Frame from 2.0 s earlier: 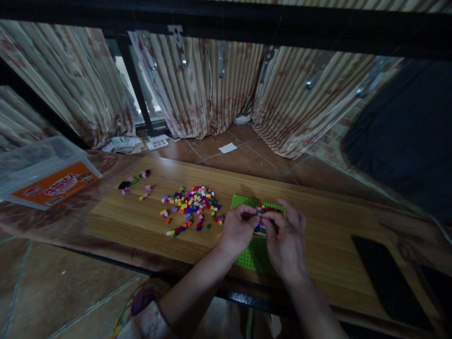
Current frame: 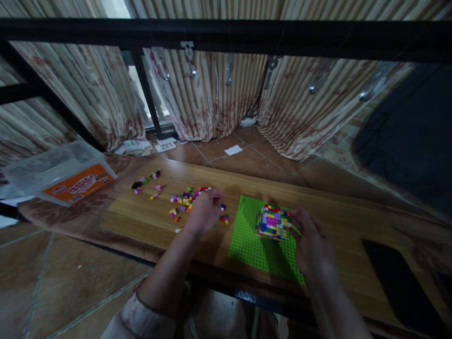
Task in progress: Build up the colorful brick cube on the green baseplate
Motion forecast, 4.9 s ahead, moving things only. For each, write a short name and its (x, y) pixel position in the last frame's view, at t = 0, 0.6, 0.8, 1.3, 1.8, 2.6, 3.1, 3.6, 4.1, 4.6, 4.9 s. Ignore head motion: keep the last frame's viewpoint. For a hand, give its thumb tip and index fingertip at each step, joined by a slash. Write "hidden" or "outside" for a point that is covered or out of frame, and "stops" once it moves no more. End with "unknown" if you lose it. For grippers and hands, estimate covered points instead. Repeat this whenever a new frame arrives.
left hand: (218, 201)/(226, 199) (223, 210)/(224, 208) (222, 209)/(224, 209) (259, 216)/(264, 215) (267, 220)/(272, 220) (270, 220)/(268, 216) (268, 219)/(267, 215) (240, 195)/(237, 193) (168, 172)/(166, 174) (132, 174)/(131, 176) (124, 173)/(124, 178)
right hand: (300, 211)/(299, 213) (294, 212)/(295, 213) (294, 212)/(294, 212) (295, 209)/(295, 212) (294, 211)/(292, 211) (282, 214)/(285, 208) (281, 215)/(285, 208) (301, 212)/(305, 205) (229, 228)/(224, 222) (214, 221)/(218, 212) (190, 213)/(189, 208)

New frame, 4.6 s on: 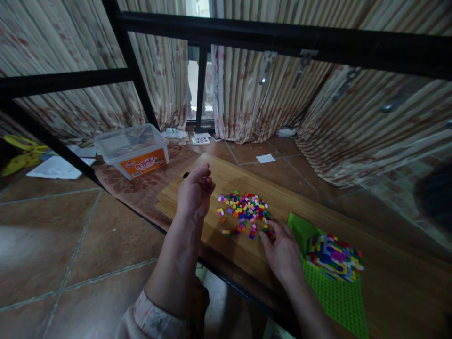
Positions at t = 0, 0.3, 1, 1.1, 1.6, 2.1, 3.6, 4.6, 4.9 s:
small violet brick: hidden hidden (268, 231) (307, 242) (340, 251) (339, 248) (335, 250) (350, 257) hidden
left hand: (211, 167)/(208, 168) (206, 165)/(201, 168) (227, 171)/(224, 170) (249, 183)/(247, 181) (317, 246)/(322, 248) (336, 247)/(334, 250) (334, 247)/(332, 244) (338, 242)/(331, 241) (257, 196)/(257, 195)
right hand: (262, 231)/(266, 222) (242, 216)/(240, 210) (271, 234)/(263, 231) (309, 247)/(304, 240) (343, 254)/(334, 250) (339, 252)/(332, 250) (342, 247)/(354, 241) (354, 250)/(357, 241) (369, 253)/(362, 248)

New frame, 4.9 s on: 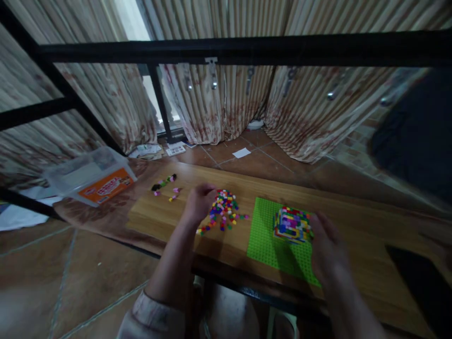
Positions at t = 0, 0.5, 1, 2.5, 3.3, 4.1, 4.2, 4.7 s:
small light pink brick: hidden hidden hidden (308, 221) (284, 220) (288, 220) (288, 220) hidden
left hand: (216, 192)/(217, 191) (183, 207)/(187, 202) (189, 200)/(192, 199) (272, 217)/(272, 219) (268, 220)/(266, 223) (268, 220)/(267, 224) stops
right hand: (309, 214)/(310, 212) (293, 212)/(294, 212) (303, 212)/(303, 209) (309, 221)/(309, 217) (289, 223)/(280, 221) (301, 219)/(301, 212) (296, 217)/(299, 210) (288, 217)/(295, 208)

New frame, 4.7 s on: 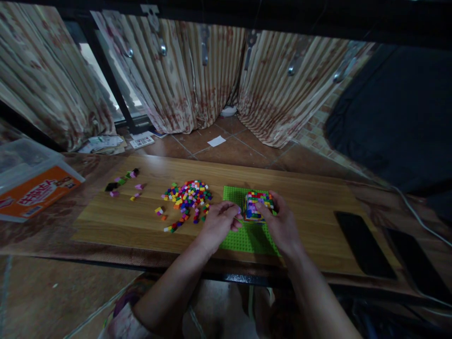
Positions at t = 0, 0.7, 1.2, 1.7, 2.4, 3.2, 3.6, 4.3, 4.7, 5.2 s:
small lilac brick: (239, 216) (242, 216) (245, 209) (244, 208) (242, 208) (273, 204) (265, 209) (261, 206) stops
left hand: (241, 209)/(241, 214) (244, 209)/(244, 214) (249, 209)/(248, 214) (248, 209)/(247, 211) (248, 208)/(243, 208) (243, 205)/(243, 203) (245, 207)/(246, 205) (247, 210)/(247, 208) stops
right hand: (258, 201)/(265, 192) (258, 201)/(264, 192) (280, 198)/(277, 196) (272, 202)/(269, 197) (271, 203)/(267, 198) (276, 207)/(274, 205) (267, 210)/(266, 210) (267, 206)/(272, 198) (264, 203)/(266, 196) (263, 203)/(263, 197)

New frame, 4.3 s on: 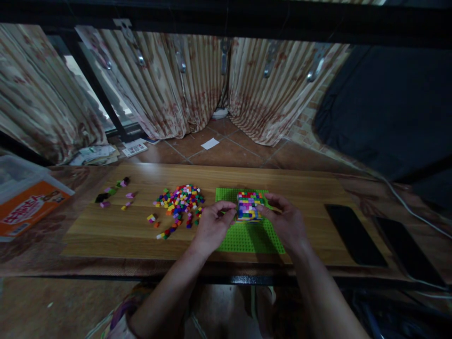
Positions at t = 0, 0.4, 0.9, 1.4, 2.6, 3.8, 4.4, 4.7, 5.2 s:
left hand: (237, 210)/(238, 209) (237, 211)/(238, 210) (238, 212)/(239, 212) (202, 208)/(207, 210) (227, 213)/(226, 209) (238, 209)/(238, 209) (237, 209)/(238, 211) stops
right hand: (257, 205)/(262, 197) (253, 202)/(257, 195) (252, 203)/(253, 197) (271, 196)/(272, 195) (259, 206)/(258, 204) (263, 210)/(261, 208) (262, 210)/(259, 208) (265, 208)/(262, 206) (260, 203)/(261, 201)

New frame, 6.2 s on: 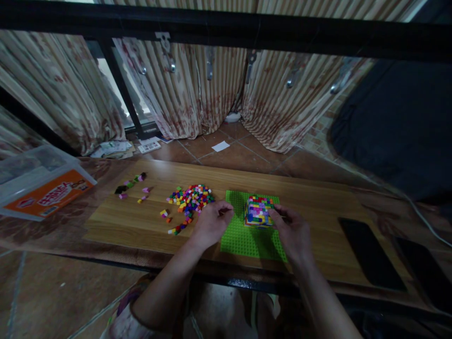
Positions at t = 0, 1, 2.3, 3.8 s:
small pale yellow brick: (270, 209) (278, 210) (277, 210) (283, 208)
left hand: (233, 213)/(237, 215) (211, 210)/(212, 210) (205, 212)/(210, 209) (252, 212)/(256, 212)
right hand: (269, 209)/(271, 208) (280, 208)/(278, 210) (277, 210)/(277, 209) (283, 210)/(280, 209)

